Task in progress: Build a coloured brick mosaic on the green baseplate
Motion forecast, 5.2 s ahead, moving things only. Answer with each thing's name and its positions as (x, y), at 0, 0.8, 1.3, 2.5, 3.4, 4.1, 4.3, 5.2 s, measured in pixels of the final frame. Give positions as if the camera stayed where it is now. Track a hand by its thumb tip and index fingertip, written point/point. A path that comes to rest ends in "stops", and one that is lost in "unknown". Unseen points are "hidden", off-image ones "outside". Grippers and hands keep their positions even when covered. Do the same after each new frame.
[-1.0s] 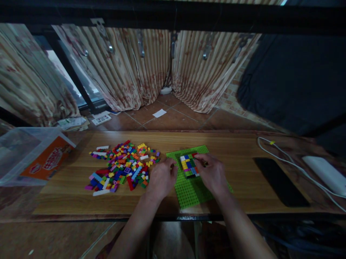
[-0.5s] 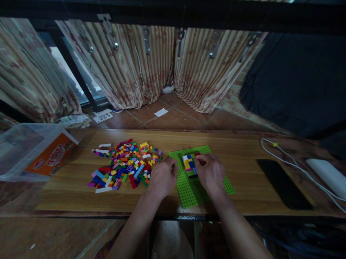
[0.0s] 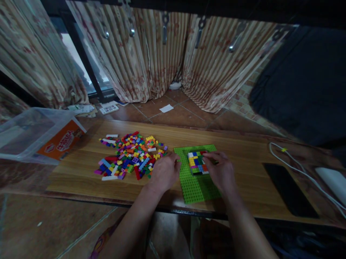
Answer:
left hand: (178, 163)/(180, 163) (174, 162)/(178, 164) (150, 150)/(156, 149) (183, 154)/(187, 153) (202, 155)/(203, 155) (199, 156)/(202, 151) (199, 156)/(202, 152) (185, 149)/(187, 145)
right hand: (206, 157)/(203, 156) (202, 156)/(206, 153) (213, 153)/(215, 153) (215, 154)/(216, 154) (210, 154)/(207, 152) (205, 152)/(205, 152) stops

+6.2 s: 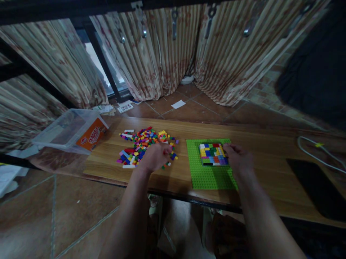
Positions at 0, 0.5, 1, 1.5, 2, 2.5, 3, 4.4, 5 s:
left hand: (165, 156)/(171, 156) (169, 150)/(173, 152) (171, 149)/(174, 147) (177, 144)/(178, 144) (206, 147)/(204, 145) (207, 148)/(205, 147) (202, 153)/(204, 151) (211, 171)/(214, 151) (212, 171)/(213, 151)
right hand: (223, 144)/(223, 146) (223, 145)/(222, 146) (223, 144)/(222, 146) (226, 142)/(225, 144) (207, 148)/(204, 145) (208, 149)/(206, 147) (216, 147)/(213, 146) (216, 149)/(217, 150) (216, 149)/(214, 152)

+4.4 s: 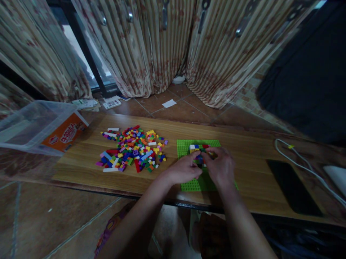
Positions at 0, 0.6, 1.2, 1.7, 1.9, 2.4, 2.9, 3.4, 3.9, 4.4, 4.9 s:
left hand: (199, 174)/(202, 152) (200, 174)/(202, 152) (196, 171)/(198, 153) (195, 171)/(198, 153) (195, 171)/(198, 153) (197, 171)/(201, 157) (197, 171)/(200, 159) (199, 187)/(203, 175) (203, 191)/(207, 181) (203, 208)/(199, 210) (188, 222)/(179, 222)
right hand: (205, 151)/(205, 152) (205, 150)/(203, 153) (217, 146)/(213, 148) (208, 149)/(208, 147) (207, 149)/(208, 148) (201, 152)/(209, 145) (205, 153)/(207, 145) (201, 152)/(199, 141) (203, 154)/(201, 146) (189, 150)/(185, 149) (163, 160)/(161, 155)

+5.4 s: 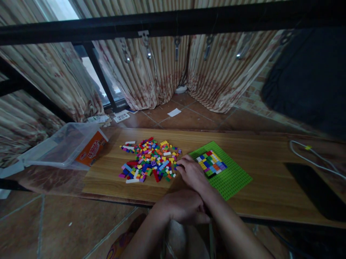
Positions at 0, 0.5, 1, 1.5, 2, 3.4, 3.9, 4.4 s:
left hand: (208, 224)/(203, 227) (206, 221)/(202, 225) (207, 199)/(205, 201) (206, 186)/(206, 187) (227, 255)/(218, 247) outside/(229, 237) (229, 258)/(231, 235) (225, 248)/(234, 228)
right hand: (178, 167)/(176, 167) (176, 167)/(174, 167) (211, 154)/(206, 150) (211, 159)/(209, 155) (184, 173)/(180, 173) (172, 178)/(169, 174) (171, 179)/(168, 177) (169, 181)/(170, 179)

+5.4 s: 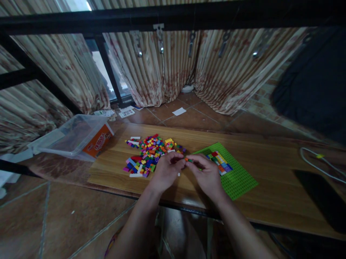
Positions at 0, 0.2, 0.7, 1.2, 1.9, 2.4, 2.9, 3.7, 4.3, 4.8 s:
small orange brick: (187, 159) (186, 160) (183, 161) (183, 162) (199, 162) hidden hidden hidden hidden hidden
left hand: (187, 161)/(186, 159) (189, 162)/(189, 161) (185, 162)/(186, 161) (184, 163)/(185, 159) (195, 163)/(192, 160) (194, 168)/(196, 165) (194, 168)/(197, 165) (193, 168)/(196, 165) (190, 165)/(193, 164) (176, 168)/(183, 169)
right hand: (188, 163)/(185, 159) (189, 163)/(185, 158) (188, 164)/(187, 161) (187, 166)/(183, 165) (201, 160)/(200, 158) (218, 160)/(215, 157) (216, 159)/(212, 159) (215, 160)/(210, 161) (224, 160)/(217, 155) (234, 154)/(230, 151)

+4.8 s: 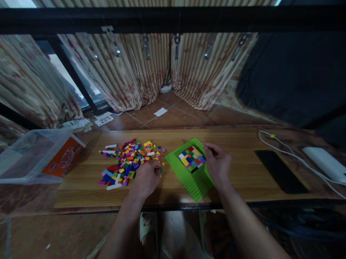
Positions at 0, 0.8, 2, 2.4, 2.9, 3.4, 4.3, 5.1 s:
small lime green brick: hidden hidden hidden hidden hidden hidden (167, 163) (173, 159)
small pink brick: hidden hidden hidden hidden hidden hidden (166, 167) (176, 163)
left hand: (156, 171)/(163, 170) (153, 171)/(160, 171) (146, 166)/(147, 164) (127, 158)/(132, 154) (129, 180)/(132, 172) (129, 179)/(135, 171) (166, 163)/(166, 160) (176, 163)/(176, 156)
right hand: (206, 148)/(202, 145) (202, 148)/(199, 146) (183, 159)/(178, 157) (185, 159)/(180, 158) (181, 163)/(176, 161) (179, 162)/(174, 161) (167, 170)/(165, 159) (179, 156)/(174, 160)

